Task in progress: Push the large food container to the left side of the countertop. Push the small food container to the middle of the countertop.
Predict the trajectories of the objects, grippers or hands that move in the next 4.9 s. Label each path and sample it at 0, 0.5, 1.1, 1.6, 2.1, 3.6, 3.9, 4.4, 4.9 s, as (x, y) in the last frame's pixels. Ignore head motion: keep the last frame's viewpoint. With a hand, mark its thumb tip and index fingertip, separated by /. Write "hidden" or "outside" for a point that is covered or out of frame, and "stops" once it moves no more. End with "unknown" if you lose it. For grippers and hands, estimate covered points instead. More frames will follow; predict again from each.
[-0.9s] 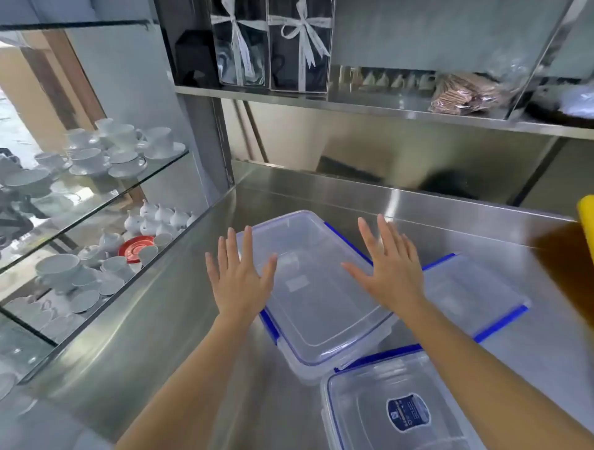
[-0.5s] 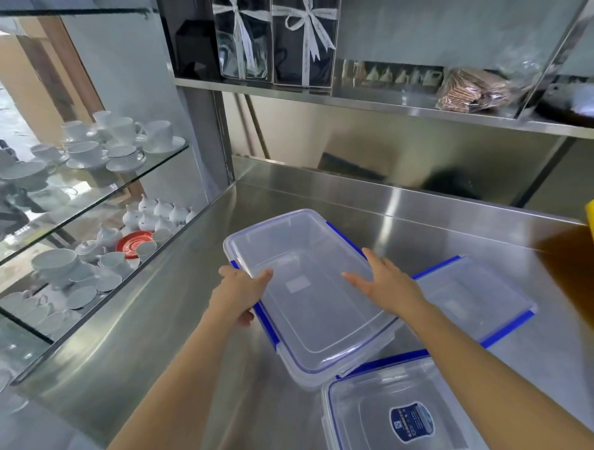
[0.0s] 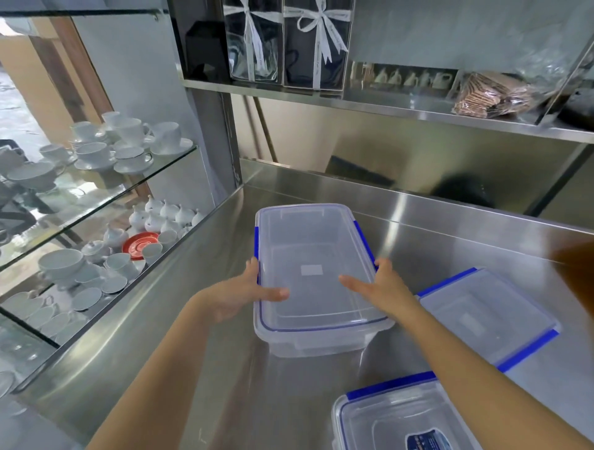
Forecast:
large clear food container with blue clips: (314, 276) (306, 264) (298, 225) (299, 219) (287, 219) stops
small clear food container with blue clips: (484, 320) (484, 320) (484, 320) (484, 320) (484, 320) (450, 280) (419, 245) (407, 233) (405, 235)
left hand: (294, 296)/(273, 256) (265, 327)/(256, 278) (259, 249)/(245, 221) (258, 239)/(245, 213) (351, 231)/(341, 213) (444, 309)/(435, 264) (409, 263)/(404, 237) (398, 246)/(387, 227) (414, 308)/(400, 285)
right hand: (338, 277)/(369, 262) (345, 333)/(359, 260) (316, 273)/(336, 224) (316, 263)/(342, 220) (400, 262)/(419, 234) (456, 329)/(473, 273) (427, 280)/(438, 239) (414, 263)/(426, 233) (441, 310)/(445, 288)

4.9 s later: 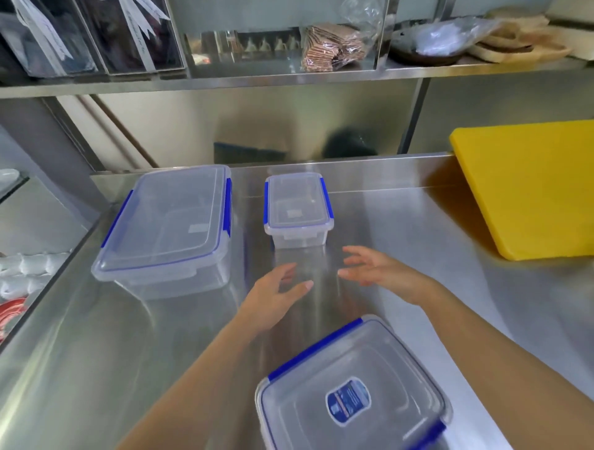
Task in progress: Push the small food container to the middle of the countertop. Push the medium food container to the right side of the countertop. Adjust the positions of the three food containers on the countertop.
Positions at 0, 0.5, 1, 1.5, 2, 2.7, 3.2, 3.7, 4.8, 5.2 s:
small clear food container with blue clips: (298, 208) (298, 208) (298, 208) (298, 208) (298, 208) (298, 208) (298, 208) (298, 208) (319, 201) (322, 199)
medium clear food container with blue label: (351, 397) (350, 396) (343, 309) (369, 303) (383, 250) (367, 203) (406, 200) (433, 198) (438, 199) (438, 199)
left hand: (311, 282)/(298, 262) (326, 366)/(320, 351) (308, 324)/(260, 309) (374, 345)/(348, 313) (384, 284)/(366, 255) (363, 214)/(338, 205) (404, 212)/(386, 204) (437, 211)/(408, 202) (302, 206)/(299, 201) (304, 196)/(281, 195)
right hand: (337, 273)/(339, 248) (351, 342)/(349, 324) (392, 312)/(405, 323) (379, 380)/(398, 298) (400, 292)/(405, 253) (379, 222)/(387, 195) (422, 203)/(435, 189) (457, 201)/(466, 192) (336, 209)/(342, 197) (342, 202)/(354, 191)

